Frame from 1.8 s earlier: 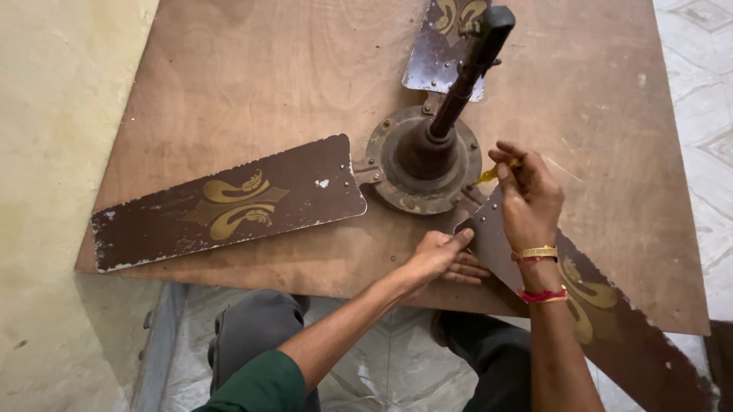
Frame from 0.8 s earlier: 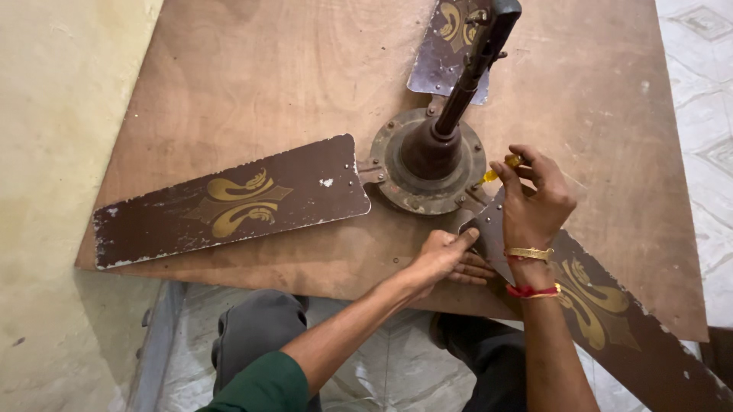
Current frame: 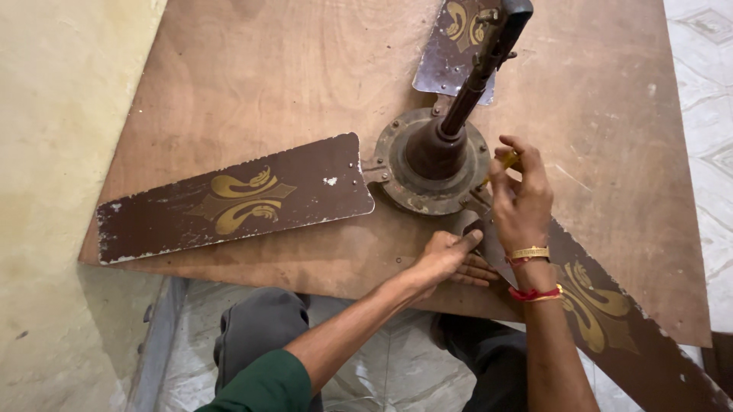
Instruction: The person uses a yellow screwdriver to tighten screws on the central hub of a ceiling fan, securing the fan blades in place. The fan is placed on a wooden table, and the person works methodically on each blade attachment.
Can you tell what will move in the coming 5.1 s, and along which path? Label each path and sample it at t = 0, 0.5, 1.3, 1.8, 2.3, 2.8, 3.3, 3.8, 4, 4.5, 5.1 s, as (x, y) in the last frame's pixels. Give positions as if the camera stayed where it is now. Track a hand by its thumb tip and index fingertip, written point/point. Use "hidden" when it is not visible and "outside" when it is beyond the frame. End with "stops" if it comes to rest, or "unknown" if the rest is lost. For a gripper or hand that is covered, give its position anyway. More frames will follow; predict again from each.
yellow screwdriver: (502, 166) (505, 183) (510, 206) (506, 205) (504, 205) (496, 203) (498, 200) (499, 205) (496, 204) (469, 212) (436, 223)
brown fan blade with gold motif: (598, 312) (596, 313) (596, 311) (596, 308) (599, 309) (594, 307) (599, 310) (592, 305) (591, 305) (595, 302) (586, 294)
left hand: (479, 230)/(483, 260) (479, 229)/(483, 260) (478, 227)/(489, 259) (478, 227)/(489, 257) (478, 227)/(487, 260) (476, 228)/(486, 257) (481, 230)/(485, 259) (475, 227)/(487, 260) (476, 229)/(488, 256) (473, 243)/(476, 248) (485, 268)/(478, 237)
right hand: (494, 161)/(505, 138) (500, 175)/(495, 158) (463, 201)/(476, 197) (464, 203)/(477, 196) (463, 204)/(473, 196) (476, 210)/(467, 195) (477, 201)/(477, 188) (471, 206)/(468, 192) (474, 214)/(466, 196) (452, 221)/(438, 210) (439, 229)/(430, 221)

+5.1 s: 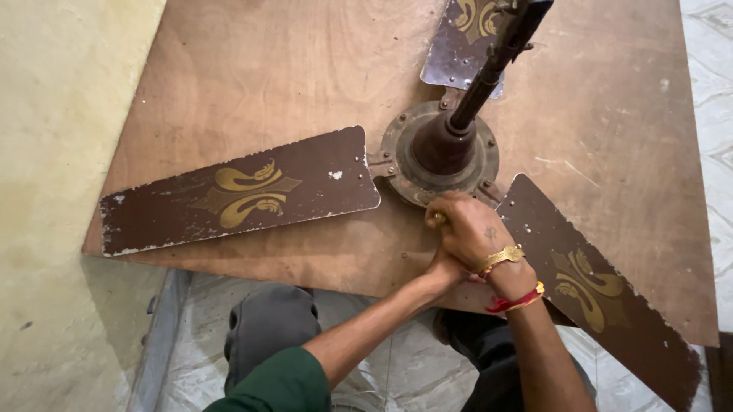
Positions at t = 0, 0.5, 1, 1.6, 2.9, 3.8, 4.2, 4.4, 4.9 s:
yellow screwdriver: (440, 219) (509, 201) (544, 184) (534, 171) (525, 172) (517, 170) (513, 167) stops
left hand: (487, 265)/(480, 234) (443, 222)/(455, 225) (415, 184)/(438, 194) (444, 192)/(452, 203) (452, 197)/(460, 209) (482, 230)/(475, 255) (485, 229)/(478, 254) (485, 228)/(478, 254) (486, 228)/(471, 254)
right hand: (443, 225)/(434, 217) (484, 197)/(486, 190) (536, 161)/(549, 137) (534, 156)/(549, 152) (515, 150)/(546, 164) (510, 153)/(529, 147) (514, 153)/(519, 138) (504, 159)/(520, 140) (513, 153)/(533, 123)

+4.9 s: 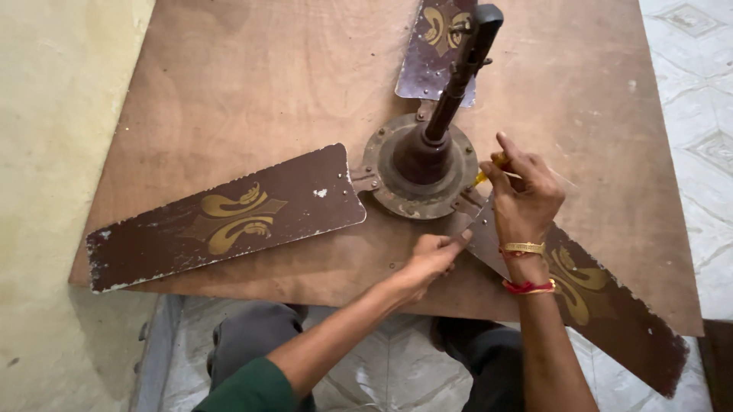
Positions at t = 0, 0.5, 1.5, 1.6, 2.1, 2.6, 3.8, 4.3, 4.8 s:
yellow screwdriver: (487, 173) (487, 170) (495, 163) (485, 176) (506, 182) (493, 197) (491, 188) (497, 186) (500, 192)
brown fan blade with gold motif: (577, 288) (580, 286) (580, 286) (580, 286) (580, 286) (579, 298) (573, 305) (570, 303) (570, 310)
left hand: (469, 234)/(457, 260) (447, 221)/(447, 232) (447, 218)/(453, 225) (446, 218)/(451, 224) (450, 233)/(449, 236) (449, 232)/(450, 237) (467, 243)/(456, 263) (463, 237)/(454, 260) (469, 243)/(460, 263)
right hand: (485, 161)/(501, 131) (489, 158)/(496, 129) (475, 170)/(493, 137) (474, 172)/(488, 146) (505, 168)/(515, 149) (471, 201)/(475, 193) (483, 191)/(485, 185) (481, 185)/(483, 178) (478, 191)/(483, 189)

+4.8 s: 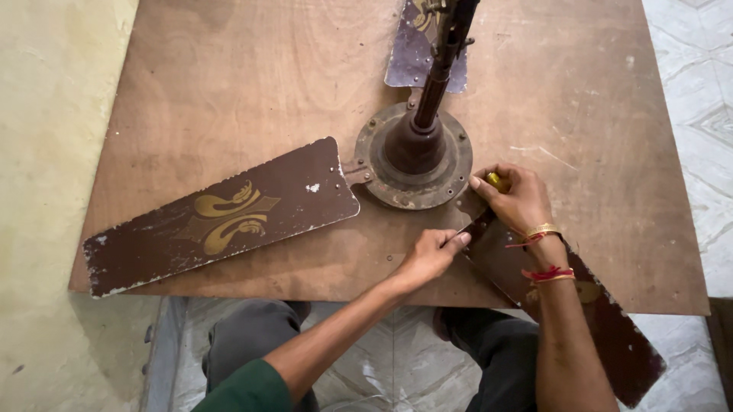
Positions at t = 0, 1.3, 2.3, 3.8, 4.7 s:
yellow screwdriver: (496, 182) (512, 176) (463, 203) (469, 187) (468, 176)
brown fan blade with gold motif: (569, 300) (557, 302) (579, 298) (586, 303) (586, 303)
small metal screw: hidden (475, 194) hidden (438, 182) (433, 174)
left hand: (466, 235)/(458, 256) (468, 233)/(455, 254) (468, 237)/(468, 253) (431, 188)/(434, 177) (423, 177)/(430, 177)
right hand: (473, 182)/(479, 180) (490, 175)/(496, 167) (457, 203)/(460, 194) (444, 181)/(442, 181) (454, 166)/(443, 165)

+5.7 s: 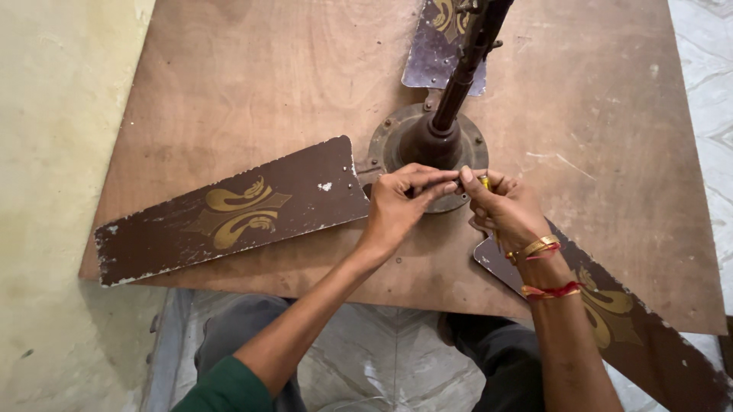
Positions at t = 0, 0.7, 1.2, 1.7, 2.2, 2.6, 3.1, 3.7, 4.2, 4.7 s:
yellow screwdriver: (484, 185) (498, 185) (509, 185) (508, 183) (520, 183) (505, 187) (498, 183) (499, 184) (498, 181) (458, 202)
small metal screw: (460, 177) (465, 180) (481, 181) (483, 185) (479, 186) (477, 183) (474, 180) (477, 182) (475, 178) hidden
left hand: (451, 186)/(455, 172) (447, 188)/(447, 181) (453, 203)/(454, 199) (453, 205)/(453, 202) (452, 206)/(452, 201) (451, 204)/(452, 199) (433, 180)/(449, 190) (427, 198)/(449, 188) (431, 195)/(450, 188) (419, 173)/(445, 181)
right hand: (468, 172)/(462, 189) (476, 180)/(472, 178) (488, 180)/(487, 182) (488, 179)/(489, 186) (496, 174)/(501, 172) (475, 180)/(495, 180) (475, 179)/(490, 179) (481, 178)/(486, 175) (476, 175)/(494, 180) (434, 210)/(433, 188)

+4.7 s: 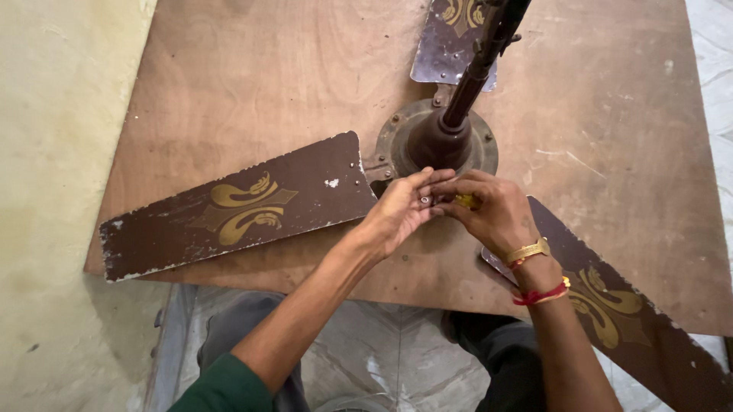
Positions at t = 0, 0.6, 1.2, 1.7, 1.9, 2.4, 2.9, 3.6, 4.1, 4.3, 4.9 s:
yellow screwdriver: (465, 200) (472, 192) (469, 197) (483, 213) (487, 212) (486, 215) hidden hidden hidden hidden hidden
small metal screw: (425, 200) (429, 198) (444, 187) (456, 177) (460, 177) (458, 182) (477, 192) stops
left hand: (425, 169)/(452, 178) (425, 159)/(453, 170) (462, 176)/(454, 152) (450, 164)/(460, 144) (456, 185)/(459, 165) (455, 189)/(462, 171) (437, 182)/(445, 157) (430, 177)/(427, 149) stops
right hand: (440, 208)/(439, 185) (445, 197)/(438, 187) (450, 197)/(450, 188) (467, 191)/(454, 185) (469, 187)/(463, 187) (470, 195)/(461, 194) (487, 194)/(486, 185) (481, 200)/(480, 189) (485, 206)/(475, 190) (477, 198)/(485, 190) (506, 165)/(491, 155)

